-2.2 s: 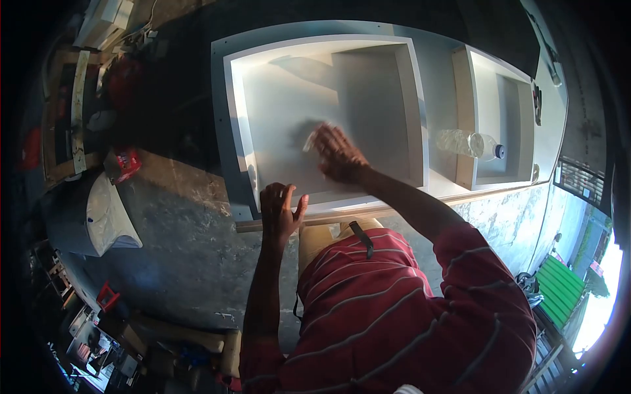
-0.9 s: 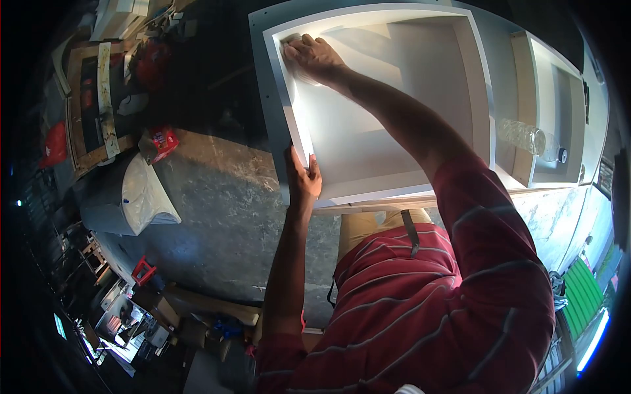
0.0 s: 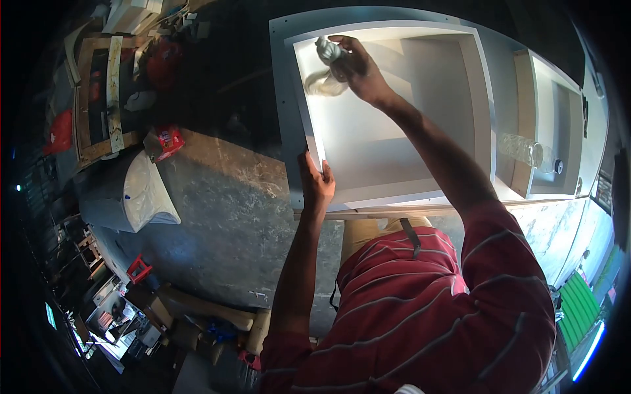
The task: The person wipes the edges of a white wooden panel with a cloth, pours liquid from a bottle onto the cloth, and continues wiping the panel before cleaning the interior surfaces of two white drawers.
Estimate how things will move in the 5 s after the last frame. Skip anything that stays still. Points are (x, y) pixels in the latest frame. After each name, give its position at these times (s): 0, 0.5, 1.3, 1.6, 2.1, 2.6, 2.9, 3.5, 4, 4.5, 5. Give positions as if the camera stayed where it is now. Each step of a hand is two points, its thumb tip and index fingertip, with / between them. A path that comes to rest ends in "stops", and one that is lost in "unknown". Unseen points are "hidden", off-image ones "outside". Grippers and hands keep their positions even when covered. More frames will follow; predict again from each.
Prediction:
off-white wiping cloth: (327, 67) (317, 62) (314, 56) (349, 52) (316, 59) (317, 80) (330, 53) (406, 47) (453, 45) (457, 135) (429, 50)
right hand: (333, 63)/(327, 47) (321, 76)/(316, 57) (325, 65)/(313, 50) (354, 63)/(349, 47) (328, 67)/(316, 58) (331, 80)/(317, 69) (341, 61)/(330, 47) (396, 54)/(405, 46) (452, 59)/(452, 43) (456, 146)/(460, 129) (427, 67)/(422, 54)

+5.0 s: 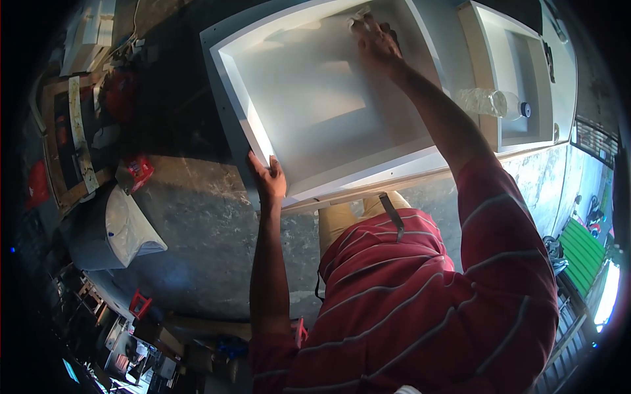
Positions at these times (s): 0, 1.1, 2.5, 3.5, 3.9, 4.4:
off-white wiping cloth: (359, 22) (299, 163) (299, 186) (381, 145) (290, 180) (288, 166)
left hand: (273, 154)/(250, 147) (260, 151)/(256, 141) (247, 148)/(253, 144) (258, 149)/(256, 143) (262, 153)/(258, 145) (263, 151)/(257, 141)
right hand: (360, 39)/(353, 28) (293, 167)/(290, 165) (302, 202)/(292, 191) (388, 145)/(388, 142) (301, 178)/(299, 177) (293, 168)/(288, 157)

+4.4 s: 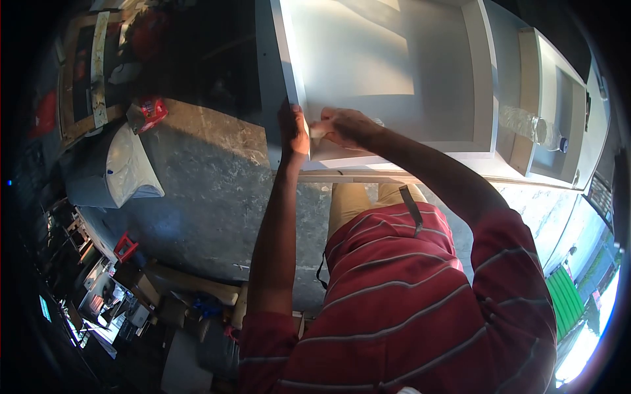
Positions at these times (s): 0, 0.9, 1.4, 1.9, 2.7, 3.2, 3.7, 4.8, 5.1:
off-white wiping cloth: (320, 129) (419, 140) (333, 148) (366, 113) (309, 90) (307, 53) (397, 65) (411, 13) (294, 21)
left hand: (297, 108)/(293, 96) (297, 103)/(294, 97) (299, 108)/(294, 96) (298, 105)/(293, 96) (298, 106)/(297, 104) (299, 108)/(297, 108) (299, 107)/(298, 108) (313, 108)/(298, 103) (317, 112)/(299, 107)
right hand: (325, 132)/(323, 121) (418, 140)/(410, 138) (329, 144)/(320, 139) (331, 140)/(330, 140) (308, 80)/(311, 72) (303, 53)/(300, 41) (390, 67)/(387, 49) outside (291, 21)/(295, 15)

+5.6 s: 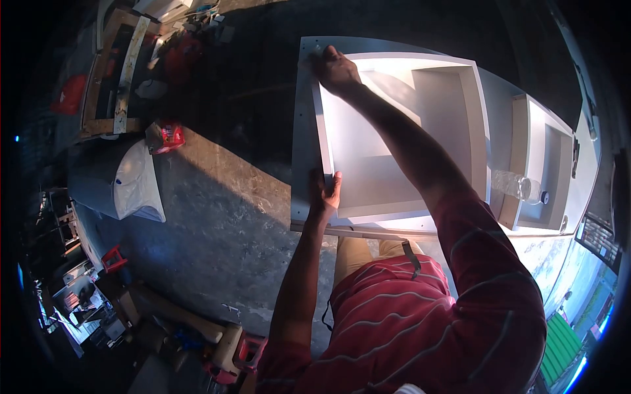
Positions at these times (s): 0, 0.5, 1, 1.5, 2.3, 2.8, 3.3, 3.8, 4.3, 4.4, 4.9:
off-white wiping cloth: (318, 61) (338, 171) (318, 172) (316, 137) (362, 74) (470, 95) (469, 202) (454, 211) (365, 213) (405, 214) (502, 221)
left hand: (340, 172)/(329, 167) (319, 171)/(319, 160) (293, 208)/(288, 194) (348, 209)/(336, 195) (333, 156)/(318, 151) (330, 155)/(315, 148) (328, 152)/(310, 146) (328, 148)/(303, 142) (326, 146)/(307, 137) (328, 146)/(310, 137) (332, 149)/(317, 138)
right hand: (317, 64)/(316, 57) (335, 144)/(330, 142) (317, 185)/(312, 167) (318, 144)/(312, 128) (374, 52)/(374, 48) (479, 88)/(483, 92) (482, 210)/(484, 213) (445, 219)/(455, 209) (374, 218)/(367, 206) (411, 219)/(406, 207) (492, 234)/(508, 225)

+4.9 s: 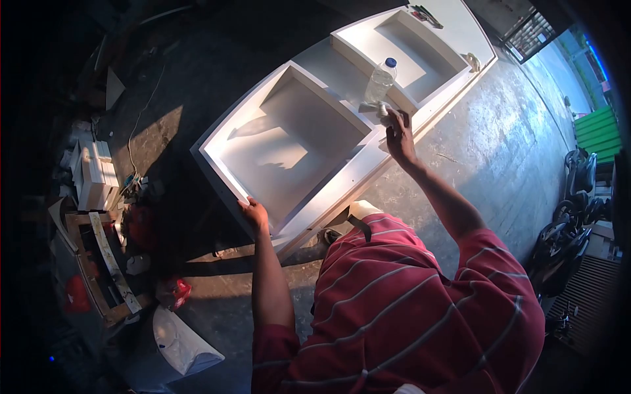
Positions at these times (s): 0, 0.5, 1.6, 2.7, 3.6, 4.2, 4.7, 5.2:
off-white wiping cloth: (379, 111) (362, 98) (219, 125) (274, 226) (259, 126) (237, 155) (266, 176) (273, 187)
left hand: (249, 193)/(239, 196) (249, 195)/(240, 202) (252, 196)/(247, 202) (245, 227)/(241, 226) (256, 202)/(251, 207) (255, 200)/(251, 206) (253, 200)/(250, 205) (250, 199)/(250, 205)
right hand: (387, 126)/(383, 107) (361, 100)/(361, 92) (210, 138)/(213, 136) (268, 224)/(265, 224) (253, 130)/(244, 126) (232, 170)/(224, 166) (269, 205)/(264, 202) (269, 214)/(271, 216)

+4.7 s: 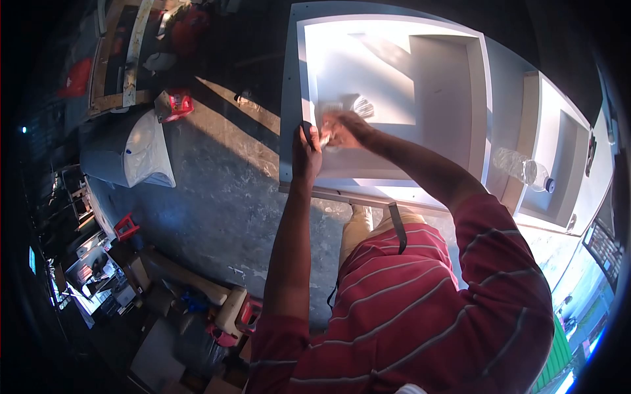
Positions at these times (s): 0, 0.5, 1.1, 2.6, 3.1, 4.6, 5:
off-white wiping cloth: (350, 110) (346, 131) (357, 139) (413, 55) (441, 61) (440, 104) (425, 118)
right hand: (326, 142)/(323, 133) (318, 154)/(318, 155) (335, 164)/(324, 165) (406, 53)/(412, 39) (435, 55)/(446, 43) (441, 103)/(440, 88) (429, 119)/(425, 103)

